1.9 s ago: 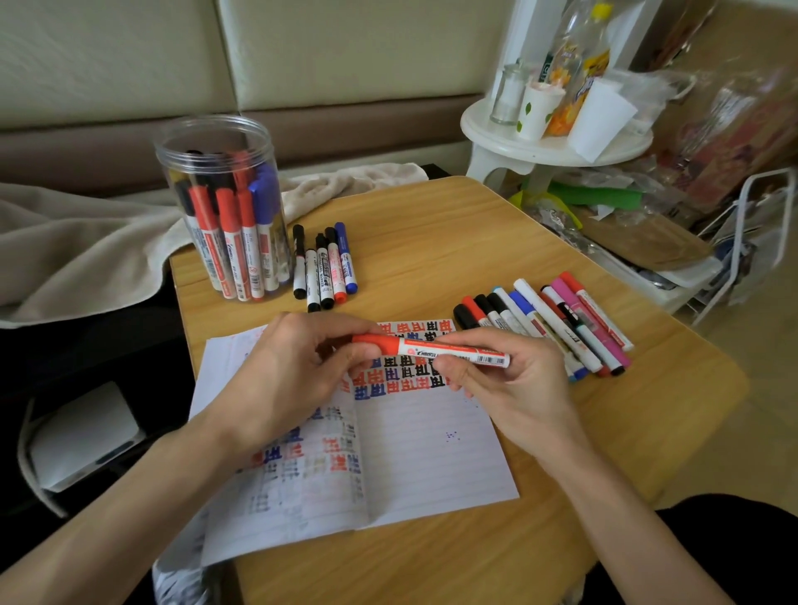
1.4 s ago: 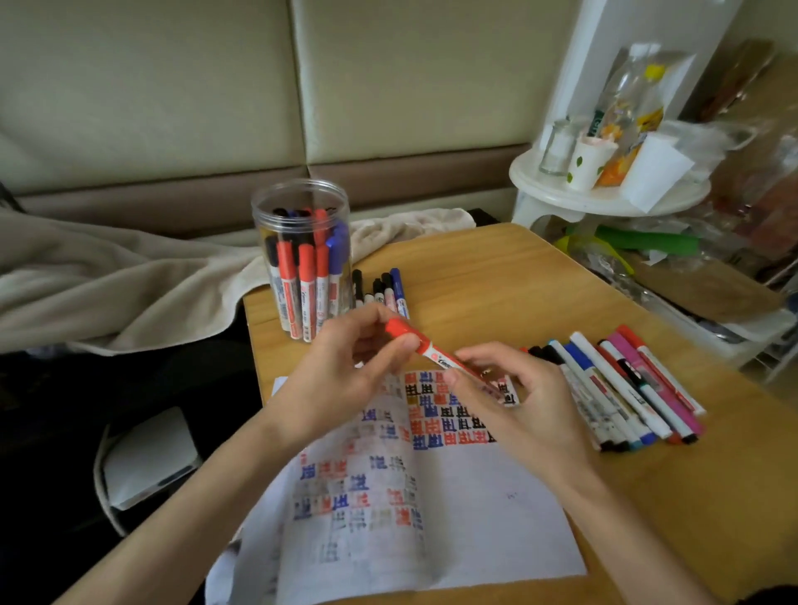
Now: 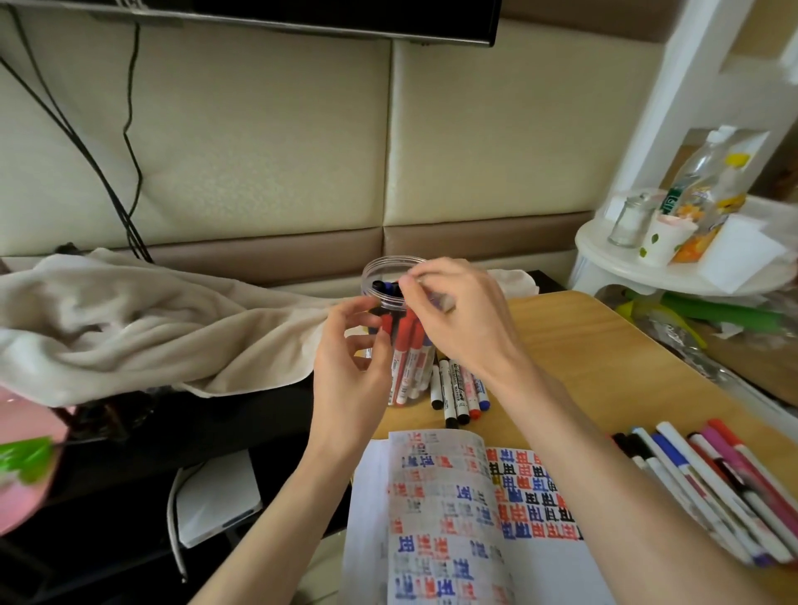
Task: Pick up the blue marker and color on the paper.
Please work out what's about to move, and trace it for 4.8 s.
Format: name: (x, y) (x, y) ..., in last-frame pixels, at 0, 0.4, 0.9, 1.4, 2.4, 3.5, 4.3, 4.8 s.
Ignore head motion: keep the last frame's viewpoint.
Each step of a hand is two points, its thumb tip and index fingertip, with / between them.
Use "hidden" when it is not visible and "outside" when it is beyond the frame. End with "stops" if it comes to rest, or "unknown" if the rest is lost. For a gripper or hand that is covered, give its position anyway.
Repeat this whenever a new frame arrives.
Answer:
blue and white marker: (480, 389) (480, 389) (486, 379) (538, 393) (785, 465) (588, 521) (587, 530) (588, 530)
blue marker cap: hidden hidden hidden hidden (517, 457) (476, 492) stops
left hand: (384, 329)/(378, 300) (399, 343)/(396, 315) (469, 418)/(481, 388) (482, 426)/(498, 402) (522, 456)/(521, 477) (489, 500)/(492, 498) stops
right hand: (409, 275)/(407, 288) (487, 309)/(483, 279) (503, 408)/(487, 386) (540, 407)/(552, 404) (722, 446)/(692, 450) (543, 520)/(541, 524) (536, 521)/(538, 536) (542, 524)/(540, 535)

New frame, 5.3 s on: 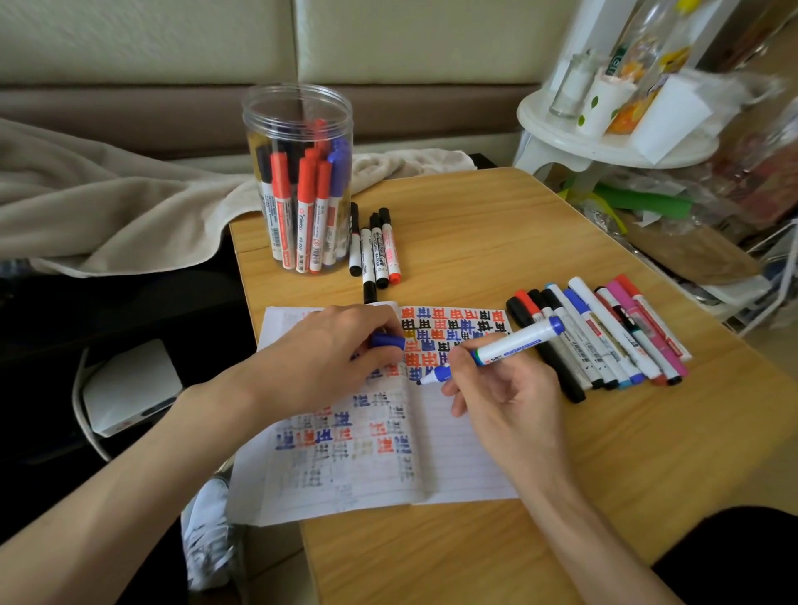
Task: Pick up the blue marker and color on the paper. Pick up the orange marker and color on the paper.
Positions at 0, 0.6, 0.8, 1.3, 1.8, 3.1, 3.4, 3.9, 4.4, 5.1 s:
blue and white marker: (495, 351) (483, 353) (484, 355) (488, 355) (492, 353) (489, 331) (489, 330) (502, 338) (601, 320) (597, 329)
left hand: (401, 350)/(403, 345) (402, 349)/(403, 343) (401, 349)/(404, 344) (402, 349)/(404, 345) (402, 353)/(404, 348) (432, 333)/(435, 320) (428, 321)/(437, 310) (442, 328)/(452, 290) (467, 321)/(474, 279) (385, 302)/(397, 278)
right hand: (452, 354)/(454, 359) (441, 361)/(441, 364) (441, 362)/(443, 367) (446, 358)/(448, 367) (449, 358)/(453, 363) (509, 337)/(498, 328) (506, 345)/(501, 318) (505, 351)/(497, 335) (592, 330)/(608, 328) (418, 289)/(422, 266)

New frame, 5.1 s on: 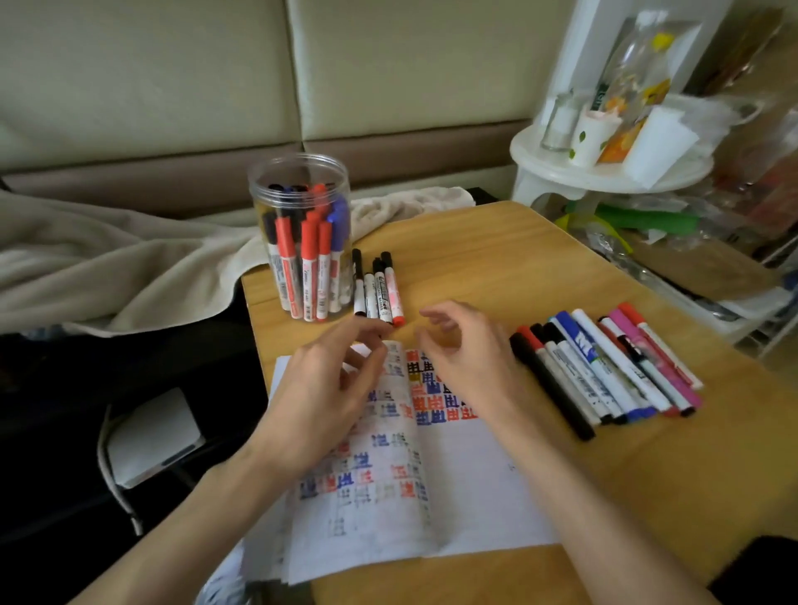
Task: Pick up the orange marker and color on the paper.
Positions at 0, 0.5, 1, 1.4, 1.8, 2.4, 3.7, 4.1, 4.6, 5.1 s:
white marker with orange print: (393, 289) (399, 289) (466, 310) (526, 363) (544, 367) (525, 383) (483, 396) (490, 393) (489, 393) (480, 401)
black marker cap: hidden hidden hidden hidden hidden (410, 385) (394, 386) stops
left hand: (386, 350)/(396, 327) (374, 359)/(378, 323) (408, 353)/(405, 298) (474, 377)/(480, 359) (486, 385)/(490, 400) (426, 392)/(428, 396) (410, 395)/(410, 393) stops
right hand: (419, 332)/(422, 309) (404, 315)/(421, 309) (502, 317)/(513, 302) (495, 359)/(489, 355) (501, 369)/(491, 366) (476, 397)/(477, 390) (436, 407)/(441, 414) (441, 406)/(450, 416) (442, 411)/(450, 421) (432, 420)/(440, 430)

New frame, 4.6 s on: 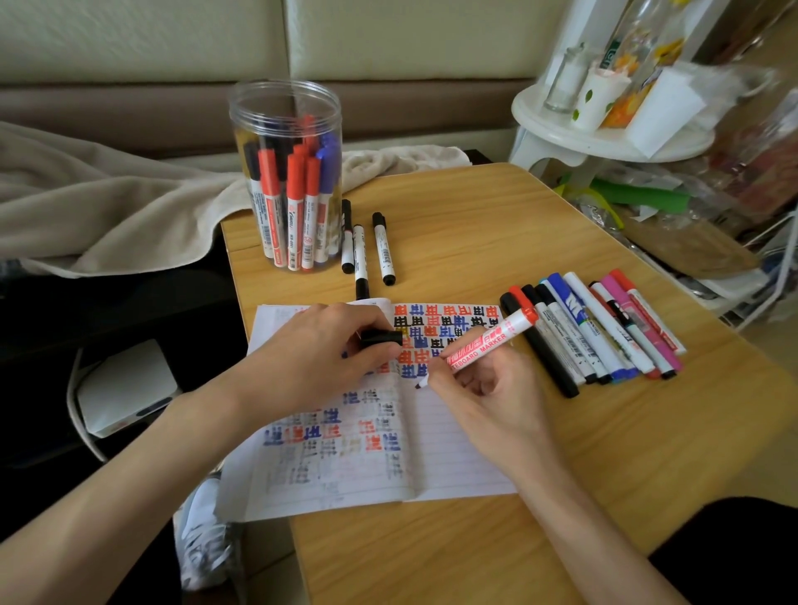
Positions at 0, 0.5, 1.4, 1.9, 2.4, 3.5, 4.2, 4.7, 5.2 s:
white marker with orange print: (480, 347) (471, 354) (473, 353) (475, 349) (483, 347) (494, 333) (492, 340) (518, 323) (602, 308)
left hand: (399, 347)/(398, 347) (398, 346)/(396, 347) (398, 346)/(396, 347) (399, 347)/(397, 347) (397, 345)/(398, 345) (438, 348)/(439, 335) (442, 333)/(448, 319) (461, 328)/(471, 258) (474, 313)/(481, 274)
right hand: (430, 365)/(439, 374) (420, 373)/(428, 381) (422, 364)/(428, 366) (427, 360)/(430, 364) (432, 359)/(436, 365) (460, 341)/(461, 327) (501, 355)/(490, 331) (513, 342)/(516, 329) (594, 304)/(610, 310)

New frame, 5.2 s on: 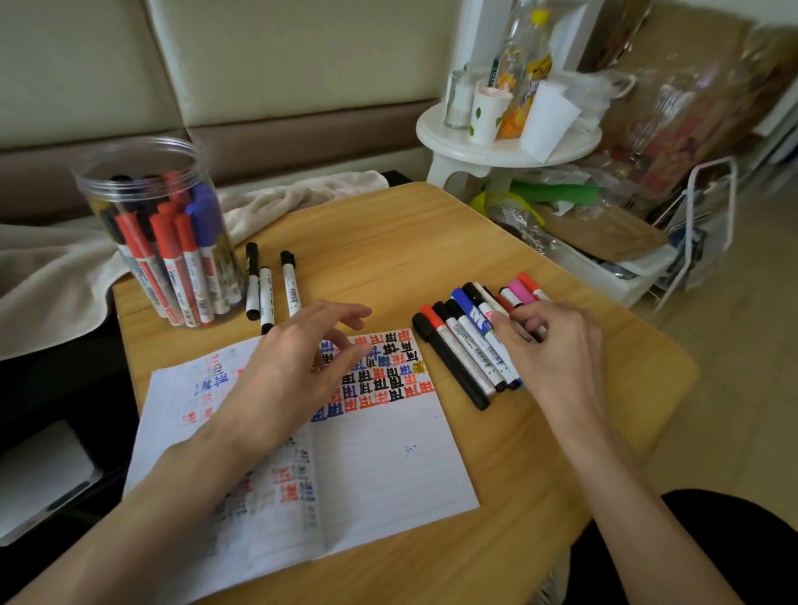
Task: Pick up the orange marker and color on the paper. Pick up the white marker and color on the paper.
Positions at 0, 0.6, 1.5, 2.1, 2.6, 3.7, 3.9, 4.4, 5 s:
white marker with orange print: (499, 317) (498, 333) stops
white marker with black print: (291, 283) (291, 283) (343, 295) (374, 338) (395, 349) (386, 367) (384, 369) (376, 376) (376, 378)
left hand: (370, 345)/(374, 305) (292, 341)/(302, 318) (286, 373)/(273, 317) (322, 366)/(327, 348) (333, 367)/(340, 364) (293, 396)/(301, 388) stops
right hand: (496, 312)/(512, 316) (337, 324)/(351, 302) (358, 284)/(368, 276) (407, 321)/(403, 329) (362, 343)/(353, 366) (337, 393)/(339, 389) (333, 397)/(337, 394) (327, 403)/(329, 403) (330, 405)/(330, 406)

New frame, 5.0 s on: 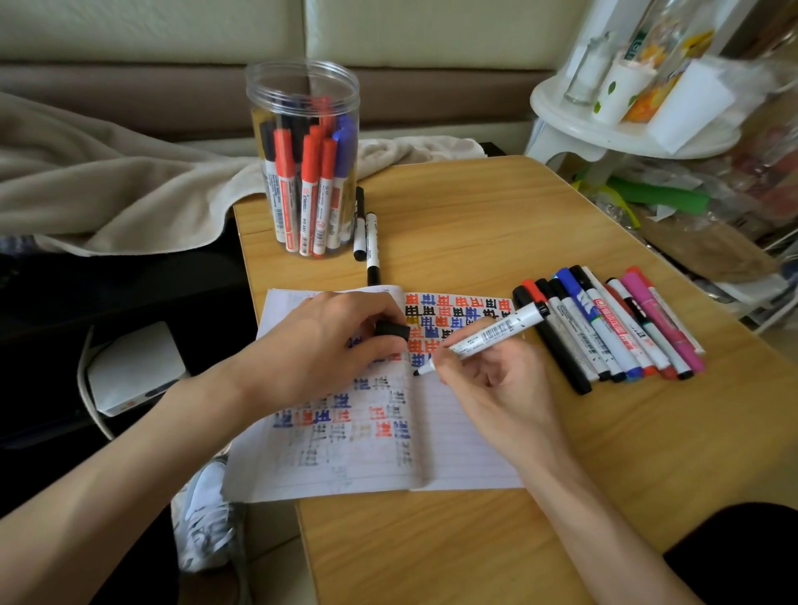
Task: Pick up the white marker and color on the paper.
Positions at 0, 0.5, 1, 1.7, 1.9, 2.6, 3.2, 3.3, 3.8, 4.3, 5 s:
white marker with black print: (483, 338) (484, 340) (494, 336) (485, 340) (490, 336) (493, 335) (507, 332) (522, 327) (512, 327) (484, 326) (498, 331)
black marker cap: (391, 331) (393, 331) (394, 329) (394, 329) (393, 330) (393, 329) (406, 326) (411, 325) hidden hidden hidden
left hand: (405, 341)/(407, 330) (405, 341)/(407, 334) (407, 340)/(409, 333) (407, 339)/(409, 333) (407, 341)/(408, 333) (407, 341)/(409, 333) (421, 339)/(419, 326) (427, 339)/(428, 323) (454, 334)/(455, 319) (436, 318)/(444, 304) (459, 308)/(475, 272)
right hand: (436, 354)/(438, 354) (434, 356)/(438, 358) (445, 351)/(449, 351) (435, 357)/(440, 357) (439, 352)/(443, 351) (441, 352)/(446, 351) (454, 345)/(458, 341) (468, 334)/(470, 331) (475, 337)/(474, 323) (501, 340)/(494, 319) (501, 346)/(506, 335)

